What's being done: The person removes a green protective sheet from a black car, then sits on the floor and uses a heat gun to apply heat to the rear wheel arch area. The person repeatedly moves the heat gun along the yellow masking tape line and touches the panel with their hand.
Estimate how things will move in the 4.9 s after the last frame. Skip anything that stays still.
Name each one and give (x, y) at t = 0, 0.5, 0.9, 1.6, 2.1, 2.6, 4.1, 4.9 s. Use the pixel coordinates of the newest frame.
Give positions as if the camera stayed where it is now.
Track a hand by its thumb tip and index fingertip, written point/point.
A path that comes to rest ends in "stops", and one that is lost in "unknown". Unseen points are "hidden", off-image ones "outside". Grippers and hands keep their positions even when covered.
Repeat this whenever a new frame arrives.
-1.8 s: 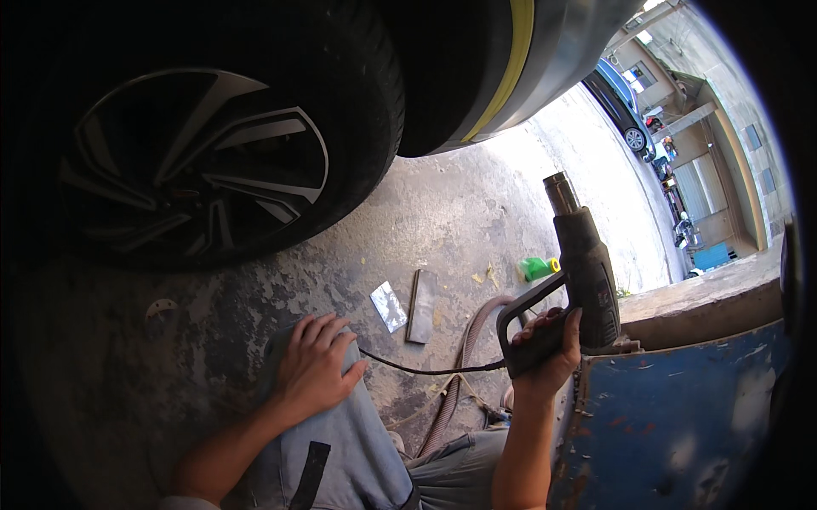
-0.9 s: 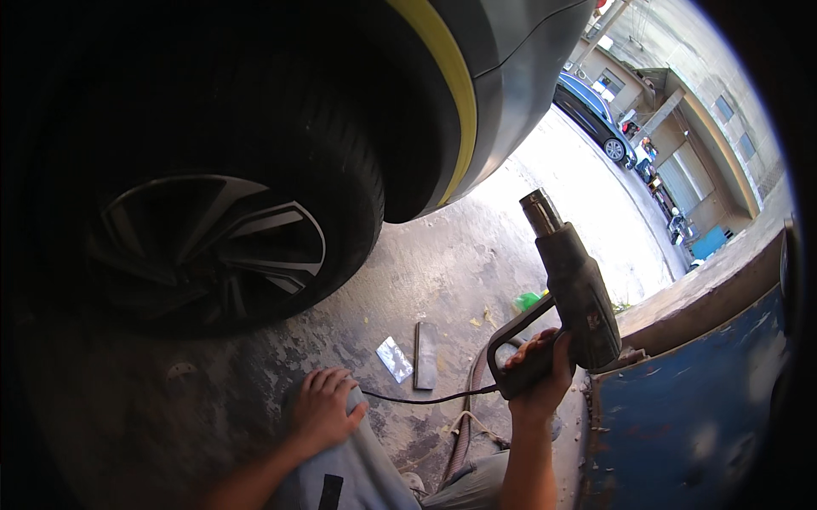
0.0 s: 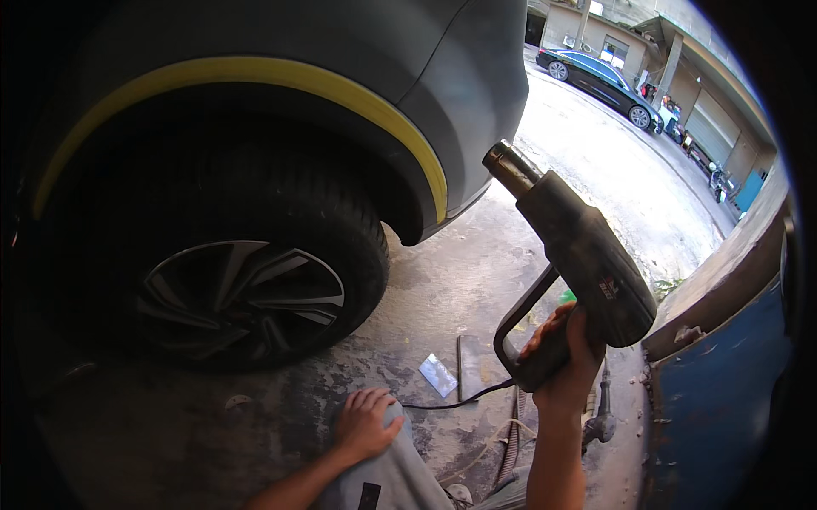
black corded heat gun: (588, 261) (580, 268) (584, 268) (589, 253) (596, 252) (580, 264) (581, 248) (622, 172)
right hand: (578, 310)/(563, 311) (572, 305)/(567, 308) (569, 306)/(562, 304) (574, 293)/(565, 293) (583, 285)/(573, 292) (571, 282)/(561, 294) (566, 303)/(557, 300) (613, 284)/(591, 275)

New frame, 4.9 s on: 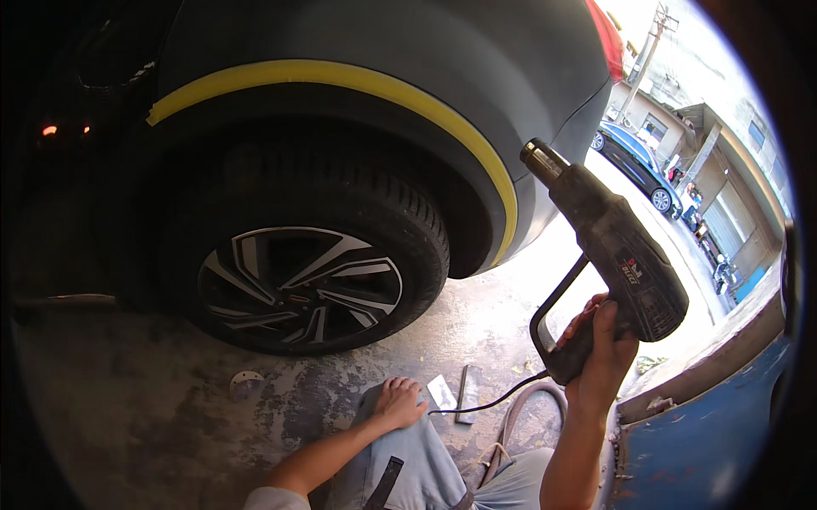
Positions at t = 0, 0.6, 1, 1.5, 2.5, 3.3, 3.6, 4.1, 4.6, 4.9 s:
black corded heat gun: (618, 252) (633, 223) (615, 184) (605, 165) (647, 250) (646, 271) (648, 271) (676, 212) (672, 117) (679, 88)
left hand: (425, 403)/(418, 387) (432, 405)/(425, 390) (432, 402)/(425, 388) (426, 400)/(420, 385) (443, 407)/(437, 393) (436, 404)/(429, 392) (429, 403)/(424, 390) stops
right hand: (606, 302)/(595, 301) (620, 295)/(607, 293) (599, 268)/(593, 257) (585, 254)/(584, 236) (643, 295)/(629, 307) (637, 309)/(625, 322) (637, 302)/(627, 314) (667, 252)/(654, 265) (675, 172)/(659, 188) (685, 143)/(659, 164)

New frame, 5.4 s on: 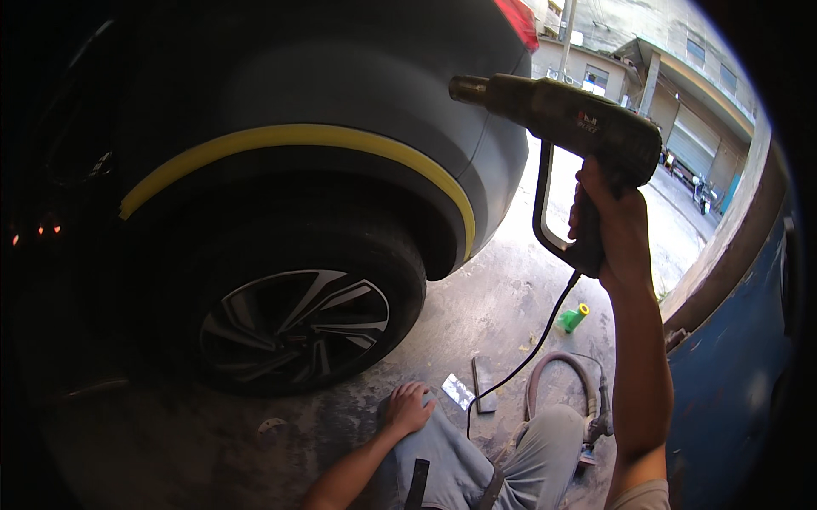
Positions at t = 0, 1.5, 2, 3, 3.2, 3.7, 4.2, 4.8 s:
black corded heat gun: (581, 125) (547, 293) (540, 300) (544, 283) (545, 293) (547, 296) (546, 292) (553, 289)
left hand: (433, 401)/(426, 390) (413, 416)/(408, 405) stops
right hand: (585, 164)/(577, 187) (541, 306)/(533, 316) (537, 309)/(526, 324) (543, 304)/(528, 313) (541, 303)/(529, 315) (544, 303)/(531, 317) (545, 307)/(532, 320) (551, 302)/(534, 316)

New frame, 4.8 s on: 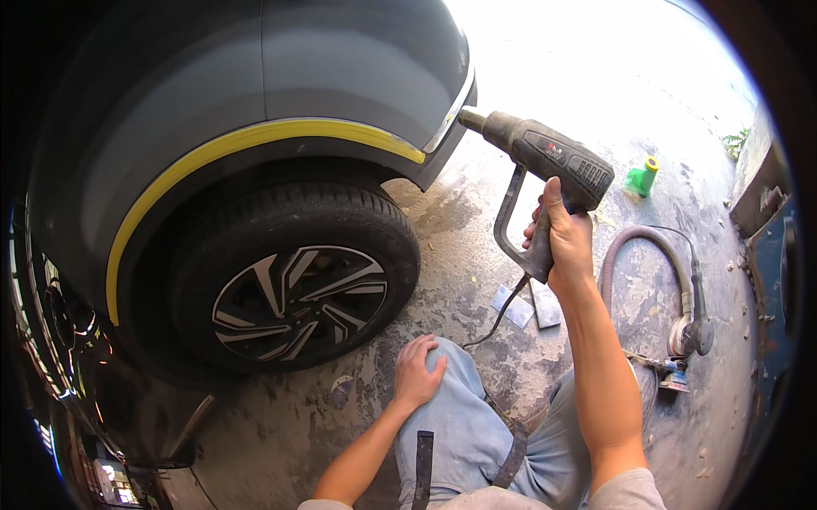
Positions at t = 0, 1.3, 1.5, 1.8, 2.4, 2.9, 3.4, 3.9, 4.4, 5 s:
black corded heat gun: (553, 157) (365, 27) (162, 84) (76, 168) (134, 90) (128, 117) (84, 186) (114, 195) (295, 109) (475, 121)
left hand: (443, 359)/(435, 346) (414, 322)/(403, 310) (266, 276)/(246, 268) (129, 256)/(101, 268) (97, 265)/(76, 269) (99, 262)/(75, 278) (77, 276)/(59, 294) (100, 264)/(81, 261) (135, 224)/(100, 214) (198, 165)/(162, 146)
right hand: (552, 181)/(540, 207) (378, 83)/(409, 118) (174, 145)/(230, 149) (95, 214)/(127, 199) (146, 164)/(209, 125) (139, 212)/(207, 166) (122, 287)/(156, 239) (150, 281)/(164, 246) (325, 223)/(354, 207) (483, 202)/(495, 185)

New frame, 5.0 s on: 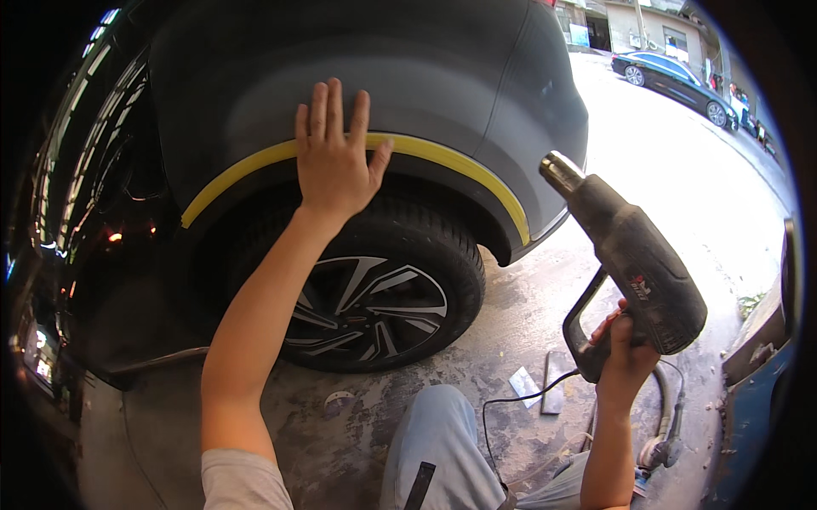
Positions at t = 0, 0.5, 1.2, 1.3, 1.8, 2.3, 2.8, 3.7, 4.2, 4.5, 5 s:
black corded heat gun: (633, 261) (662, 268) (666, 266) (666, 267) (668, 276) (635, 287) (629, 285) (612, 276) (611, 256) (608, 254) (610, 288)
left hand: (389, 143)/(362, 98) (435, 140)/(421, 92) (491, 153)/(481, 105) (493, 150)/(482, 102) (522, 183)/(525, 142) (523, 321)/(528, 294) (467, 392)/(453, 387) (469, 394)/(457, 388) (459, 393)/(448, 387) (459, 392)/(448, 387) (474, 392)/(462, 388)
right hand: (622, 311)/(621, 301) (647, 313)/(646, 303) (650, 305)/(644, 304) (651, 305)/(644, 305) (659, 298)/(647, 304) (631, 297)/(617, 305) (623, 298)/(611, 310) (607, 300)/(598, 313) (603, 289)/(589, 300) (602, 289)/(588, 298) (603, 299)/(595, 313)

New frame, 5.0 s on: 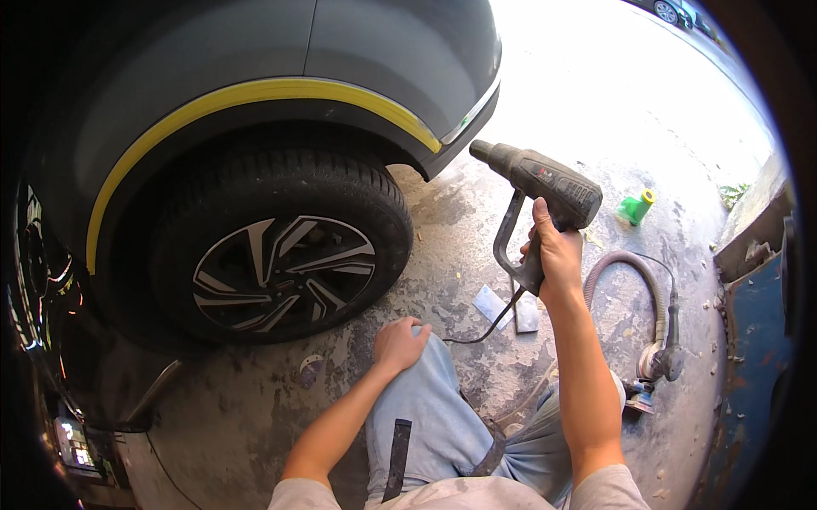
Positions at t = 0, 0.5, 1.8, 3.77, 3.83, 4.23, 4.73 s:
black corded heat gun: (546, 181) (556, 184) (558, 159) (578, 173) (577, 176) (564, 161) (539, 155)
left hand: (427, 328)/(416, 325) (429, 328)/(417, 324) (416, 317)/(409, 308) (439, 294)/(434, 273) (434, 305)/(428, 283) (425, 324)/(414, 320) (419, 324)/(411, 318)
right hand: (538, 197)/(535, 215) (546, 194)/(539, 215) (544, 194)/(540, 204) (570, 186)/(556, 204) (569, 186)/(556, 205) (559, 189)/(552, 203) (528, 201)/(528, 202)

